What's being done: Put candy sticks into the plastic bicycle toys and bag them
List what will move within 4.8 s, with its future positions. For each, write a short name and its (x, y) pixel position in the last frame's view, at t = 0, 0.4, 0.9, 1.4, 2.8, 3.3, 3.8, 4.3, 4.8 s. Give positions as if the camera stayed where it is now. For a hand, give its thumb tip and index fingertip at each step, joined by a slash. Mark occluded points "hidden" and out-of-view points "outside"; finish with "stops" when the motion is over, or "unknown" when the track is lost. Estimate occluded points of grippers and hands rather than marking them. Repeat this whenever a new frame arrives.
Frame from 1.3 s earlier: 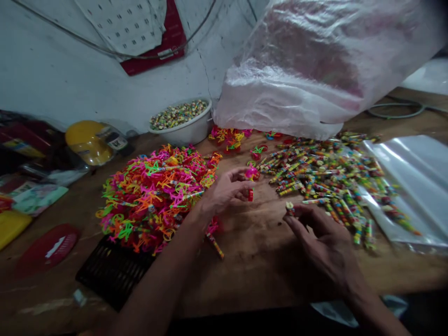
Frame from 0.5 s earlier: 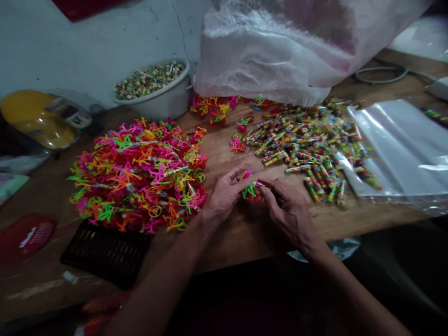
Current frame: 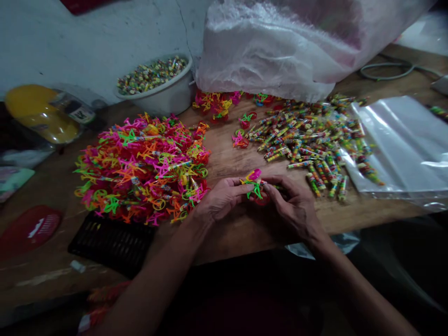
green toy bicycle with pink and red wheels: (255, 189) (258, 190) (260, 197) (259, 201) hidden hidden hidden hidden hidden
orange toy bicycle with pink and red wheels: hidden hidden hidden hidden hidden (235, 151) (239, 164) (241, 182) (245, 181)
green toy bicycle with yellow and red wheels: hidden hidden hidden hidden hidden (235, 165) (237, 176) (256, 167) (261, 167)
wrapped candy stick: (268, 188) (271, 187) (277, 193) (277, 202) hidden hidden hidden hidden hidden
wrapped candy stick: hidden hidden hidden hidden (270, 151) (280, 170) (267, 180) (255, 189) (260, 188)
left hand: (260, 189)/(261, 185) (262, 190)/(264, 190) (264, 193)/(266, 194) (265, 197)/(264, 200) (234, 123)/(231, 122) (244, 157)/(243, 155) (237, 161)/(252, 163) (250, 177)/(249, 171) (253, 179)/(253, 173)
right hand: (265, 187)/(260, 181) (267, 189)/(262, 184) (271, 194)/(259, 190) (271, 202)/(261, 197) (275, 158)/(269, 152) (271, 171)/(277, 170) (251, 184)/(244, 172) (263, 172)/(259, 178) (266, 175)/(265, 179)

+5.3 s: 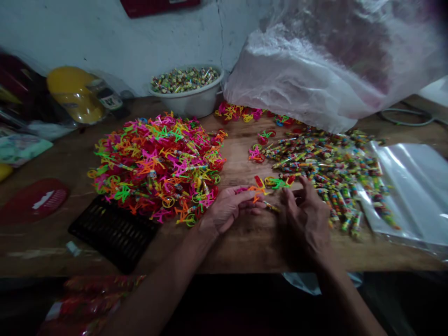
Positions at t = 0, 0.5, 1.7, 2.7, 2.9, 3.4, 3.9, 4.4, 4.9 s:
orange toy bicycle with pink and red wheels: (253, 190) (265, 200) (264, 211) (271, 225) (273, 225) hidden hidden hidden hidden
green toy bicycle with yellow and red wheels: (279, 184) (282, 185) (282, 185) (282, 185) (282, 185) (282, 185) (286, 183) (262, 186) (268, 208)
wrapped candy stick: (270, 206) hidden (281, 213) (283, 227) (296, 232) hidden hidden hidden hidden
wrapped candy stick: hidden hidden hidden hidden hidden hidden hidden (287, 187) (279, 207)
left hand: (258, 193)/(260, 194) (270, 207)/(266, 194) (262, 214)/(269, 213) (273, 227)/(276, 235) (278, 230)/(279, 234) (194, 147)/(180, 135) (281, 187)/(287, 183) (261, 185)/(264, 187) (265, 205)/(272, 206)
right hand: (286, 192)/(292, 181) (276, 205)/(271, 195) (279, 218)/(271, 208) (288, 234)/(277, 229) (287, 235)/(273, 229) (303, 198)/(297, 198) (296, 181)/(291, 178) (292, 193)/(286, 184) (283, 212)/(276, 205)

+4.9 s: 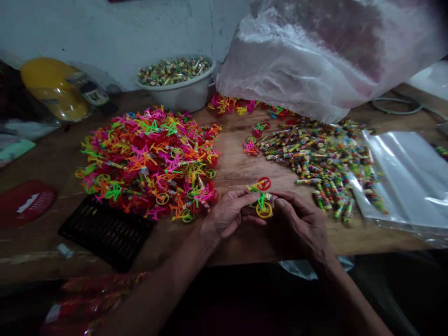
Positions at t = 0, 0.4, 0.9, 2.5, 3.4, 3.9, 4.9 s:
green toy bicycle with yellow and red wheels: (262, 199) (265, 206) (269, 211) hidden hidden hidden hidden
pink toy bicycle with lime and red wheels: (251, 147) (251, 147) (251, 147) (251, 147) (247, 162) (257, 189) (266, 195)
wrapped candy stick: (273, 198) (278, 204) (282, 211) hidden hidden hidden hidden
wrapped candy stick: hidden hidden hidden (299, 173) (286, 194) (283, 191) (304, 190)
left hand: (260, 196)/(267, 197) (263, 204)/(273, 205) (271, 208)/(276, 212) unknown
right hand: (278, 202)/(271, 196) (281, 209)/(274, 201) (283, 216)/(276, 207) (300, 181)/(297, 174) (285, 197)/(284, 193) (286, 192)/(281, 188) (303, 194)/(298, 186)

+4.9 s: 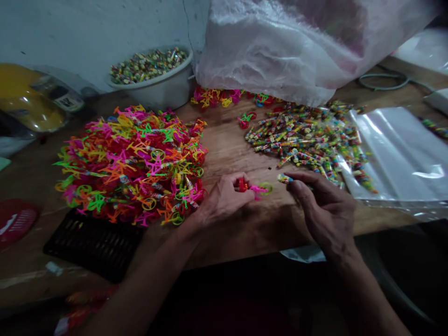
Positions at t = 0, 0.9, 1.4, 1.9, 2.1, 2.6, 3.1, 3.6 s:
pink toy bicycle with lime and red wheels: (253, 189) (261, 204) (254, 206) (80, 127) hidden hidden hidden hidden
green toy bicycle with red wheels: (247, 119) (247, 119) (247, 119) (247, 119) (247, 119) (247, 119) (239, 113) (234, 168)
wrapped candy stick: (289, 180) (271, 197) (262, 200) (122, 124) hidden hidden hidden hidden
wrapped candy stick: hidden hidden hidden hidden hidden hidden (229, 159) (251, 170)
left hand: (256, 195)/(252, 194) (263, 202)/(265, 204) (258, 202)/(253, 206) (115, 129)/(112, 135) (91, 122)/(52, 90) (246, 115)/(240, 115) (241, 117)/(239, 114) (234, 171)/(240, 172)
right hand: (288, 185)/(283, 177) (275, 199)/(268, 196) (269, 207)/(261, 203) (271, 170)/(264, 167) (267, 143)/(262, 146) (247, 140)/(242, 140) (237, 159)/(232, 161) (254, 174)/(247, 169)

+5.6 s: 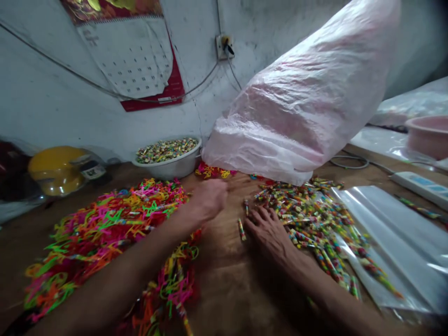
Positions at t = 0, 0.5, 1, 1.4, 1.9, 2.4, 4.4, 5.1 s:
pink toy bicycle with blue and yellow wheels: hidden hidden hidden (231, 256) (236, 272) (236, 272) hidden (248, 284)
green toy bicycle with red wheels and orange handlebar: hidden hidden (243, 192) (222, 231) (221, 236) (244, 229) stops
wrapped candy stick: hidden hidden (260, 250) (265, 283) (274, 275) (254, 276) (275, 271) (269, 289)
right hand: (256, 230)/(244, 221) (257, 238)/(242, 228) (264, 247)/(256, 250) (275, 289)/(256, 271) (277, 288)/(269, 270) (252, 284)/(247, 274) (278, 287)/(264, 264) (269, 295)/(265, 283)

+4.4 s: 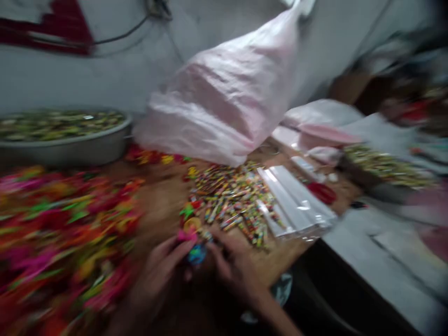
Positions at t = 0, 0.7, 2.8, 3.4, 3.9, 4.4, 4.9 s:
pink toy bicycle with blue and yellow wheels: hidden (186, 258) outside stops
green toy bicycle with red wheels and orange handlebar: (189, 211) (189, 211) (173, 226) (189, 253) (194, 260) (200, 262) (204, 265)
wrapped candy stick: (210, 238) (205, 254) hidden hidden hidden hidden hidden
wrapped candy stick: hidden hidden hidden (210, 246) (205, 255) (210, 257) (212, 258)
right hand: (211, 250)/(200, 235) (204, 259)/(202, 252) (197, 268)/(195, 245) (216, 241)/(219, 244) (212, 254)/(207, 250) (216, 252)/(210, 256) (215, 253)/(210, 259)

